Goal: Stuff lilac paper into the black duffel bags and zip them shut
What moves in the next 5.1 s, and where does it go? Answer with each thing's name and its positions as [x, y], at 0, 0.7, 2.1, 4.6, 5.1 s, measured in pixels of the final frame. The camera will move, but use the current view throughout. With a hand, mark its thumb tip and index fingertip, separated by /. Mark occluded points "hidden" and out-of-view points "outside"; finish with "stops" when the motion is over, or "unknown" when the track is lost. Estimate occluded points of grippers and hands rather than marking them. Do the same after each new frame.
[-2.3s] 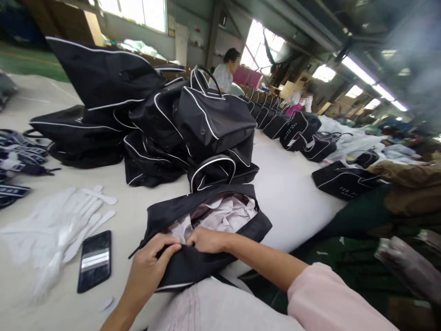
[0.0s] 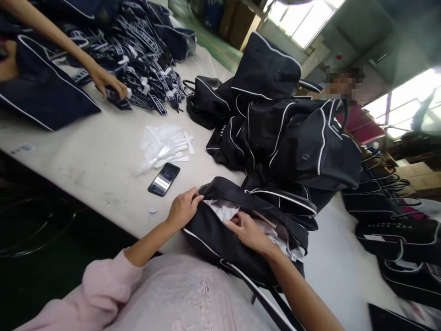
black duffel bag with white piping: [247, 233] [237, 233] [223, 230] [228, 223] [239, 228]
crumpled lilac stuffing paper: [252, 227] [248, 223] [279, 251] [262, 225] [270, 233]
left hand: [202, 195]/[198, 199] [186, 192]/[193, 197] [234, 235]/[227, 242] [250, 246]/[241, 250] [252, 241]/[246, 246]
right hand: [223, 220]/[227, 221] [217, 219]/[224, 227] [243, 222]/[238, 236] [233, 227]/[229, 230] [237, 221]/[235, 225]

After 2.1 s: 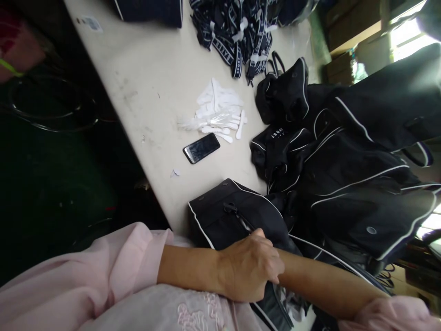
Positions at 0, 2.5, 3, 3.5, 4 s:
black duffel bag with white piping: [245, 244] [262, 247] [268, 259] [276, 273] [257, 259]
crumpled lilac stuffing paper: [293, 305] [301, 278] [299, 286] [300, 311] [284, 298]
left hand: [275, 276]/[265, 278] [285, 298]/[274, 295] [283, 288]/[276, 290] [298, 301]/[293, 303] [228, 183]/[229, 182]
right hand: [261, 245]/[247, 252] [265, 256]/[255, 252] [268, 250]/[256, 246] [269, 256]/[260, 237] [247, 209]/[255, 204]

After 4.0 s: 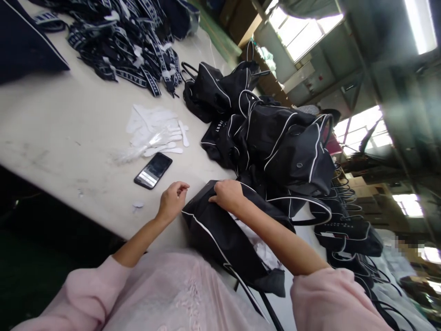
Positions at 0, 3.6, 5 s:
black duffel bag with white piping: [234, 234] [240, 250] [241, 242]
left hand: [185, 189]/[188, 187] [242, 235]/[243, 212] [258, 262]/[267, 241]
right hand: [211, 200]/[217, 193] [257, 242]/[264, 233] [268, 245]/[276, 241]

